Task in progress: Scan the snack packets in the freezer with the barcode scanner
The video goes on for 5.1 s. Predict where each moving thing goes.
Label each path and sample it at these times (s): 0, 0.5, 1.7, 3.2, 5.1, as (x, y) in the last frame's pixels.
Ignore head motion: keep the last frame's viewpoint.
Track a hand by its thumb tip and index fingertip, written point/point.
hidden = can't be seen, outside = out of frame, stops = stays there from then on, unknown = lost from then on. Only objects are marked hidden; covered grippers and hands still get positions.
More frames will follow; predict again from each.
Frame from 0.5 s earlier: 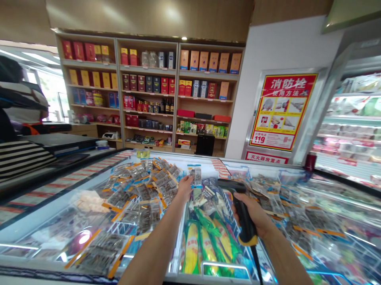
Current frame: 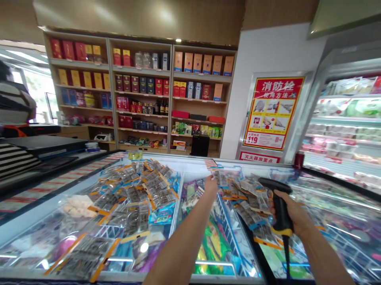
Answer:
black and yellow barcode scanner: (280, 207) hidden (221, 219) (221, 218) (273, 206)
small blue-edged snack packet: (210, 180) (235, 183) hidden hidden hidden

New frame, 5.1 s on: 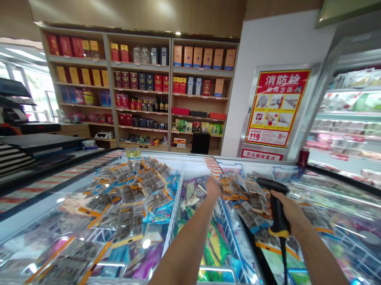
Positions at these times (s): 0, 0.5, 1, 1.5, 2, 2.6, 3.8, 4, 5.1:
black and yellow barcode scanner: (277, 208) (241, 206) (220, 213) (218, 219) (217, 219) (224, 215) (262, 204) (268, 207) (214, 219)
orange-edged clear snack packet: hidden hidden hidden (176, 188) (175, 183) (188, 196) (206, 184) (218, 188) hidden
clear snack packet: hidden hidden hidden hidden hidden hidden (161, 184) (161, 184) (167, 176)
right hand: (269, 192)/(270, 199) (233, 189)/(234, 199) (212, 196)/(213, 204) (210, 202)/(211, 213) (208, 203)/(208, 215) (216, 198)/(216, 208) (254, 189)/(255, 195) (259, 192)/(260, 196) (207, 201)/(207, 215)

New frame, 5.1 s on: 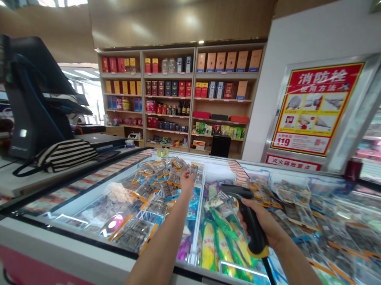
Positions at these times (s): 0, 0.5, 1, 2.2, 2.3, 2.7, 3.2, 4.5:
black and yellow barcode scanner: (249, 219) (250, 218) (303, 211) (277, 208) (272, 209) (262, 212) (254, 216) (311, 218)
yellow-edged clear snack packet: (169, 224) (169, 224) (169, 224) (171, 227) (179, 225) (201, 203) (200, 185) (248, 193)
right hand: (240, 200)/(241, 213) (241, 199)/(240, 209) (293, 194)/(292, 201) (267, 193)/(268, 200) (262, 193)/(263, 200) (252, 196)/(254, 204) (245, 199)/(246, 211) (300, 200)/(301, 206)

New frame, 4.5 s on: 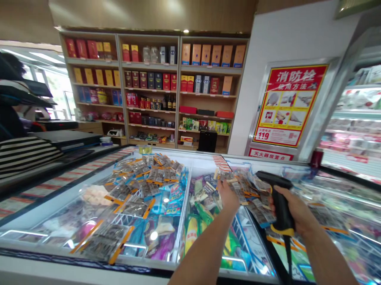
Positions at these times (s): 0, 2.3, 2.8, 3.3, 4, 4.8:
black and yellow barcode scanner: (280, 204) (224, 209) (259, 199) (281, 206) (250, 199) (233, 199)
orange-edged clear snack packet: hidden (182, 169) (206, 175) (230, 181) hidden hidden
left hand: (229, 192)/(224, 180) (180, 172)/(178, 169) (202, 177)/(202, 174) (226, 183)/(227, 181) (177, 187)/(178, 185) (190, 189)/(186, 183)
right hand: (272, 188)/(272, 194) (216, 192)/(215, 200) (251, 183)/(252, 193) (275, 191)/(275, 196) (243, 184)/(243, 193) (226, 185)/(226, 193)

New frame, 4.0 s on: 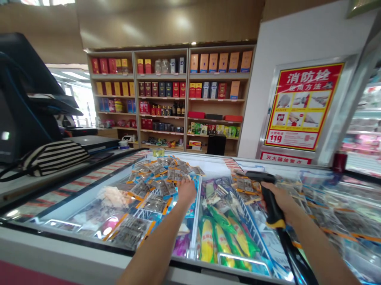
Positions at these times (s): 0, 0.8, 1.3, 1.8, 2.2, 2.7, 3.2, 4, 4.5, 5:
black and yellow barcode scanner: (268, 199) (250, 199) (247, 203) (246, 205) (257, 200) (300, 201) (289, 202) (246, 202) stops
orange-edged clear snack packet: hidden (208, 186) (202, 173) (201, 172) (201, 171) (240, 181) hidden hidden hidden hidden
left hand: (192, 187)/(193, 185) (204, 190)/(200, 184) (197, 179)/(198, 177) (195, 177)/(195, 174) (196, 177)/(196, 174) (237, 183)/(237, 182) (210, 178)/(208, 173) unknown
right hand: (260, 184)/(261, 193) (242, 185)/(243, 192) (238, 189)/(239, 197) (237, 190)/(238, 197) (249, 186)/(250, 196) (288, 185)/(290, 192) (279, 186)/(280, 192) (238, 187)/(237, 194) (237, 189)/(237, 196) (237, 189)/(238, 197)

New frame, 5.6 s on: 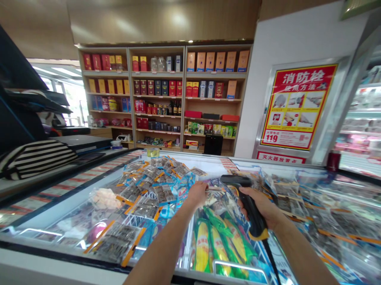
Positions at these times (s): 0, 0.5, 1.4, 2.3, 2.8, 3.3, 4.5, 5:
black and yellow barcode scanner: (248, 205) (244, 197) (249, 189) (249, 209) (246, 212) (293, 198) (303, 205) (256, 197)
orange-edged clear snack packet: (213, 192) (206, 174) (230, 188) (196, 170) (197, 171) (217, 176) hidden hidden
left hand: (209, 191)/(209, 189) (208, 178)/(204, 175) (229, 202)/(231, 185) (194, 172)/(196, 171) (193, 171)/(195, 171) (214, 173)/(215, 174) (207, 179)/(206, 181) (197, 185)/(196, 182)
right hand: (238, 188)/(238, 195) (236, 185)/(236, 191) (241, 183)/(244, 182) (239, 190)/(238, 201) (237, 192)/(236, 202) (284, 181)/(284, 188) (293, 189)/(293, 193) (248, 182)/(248, 190)

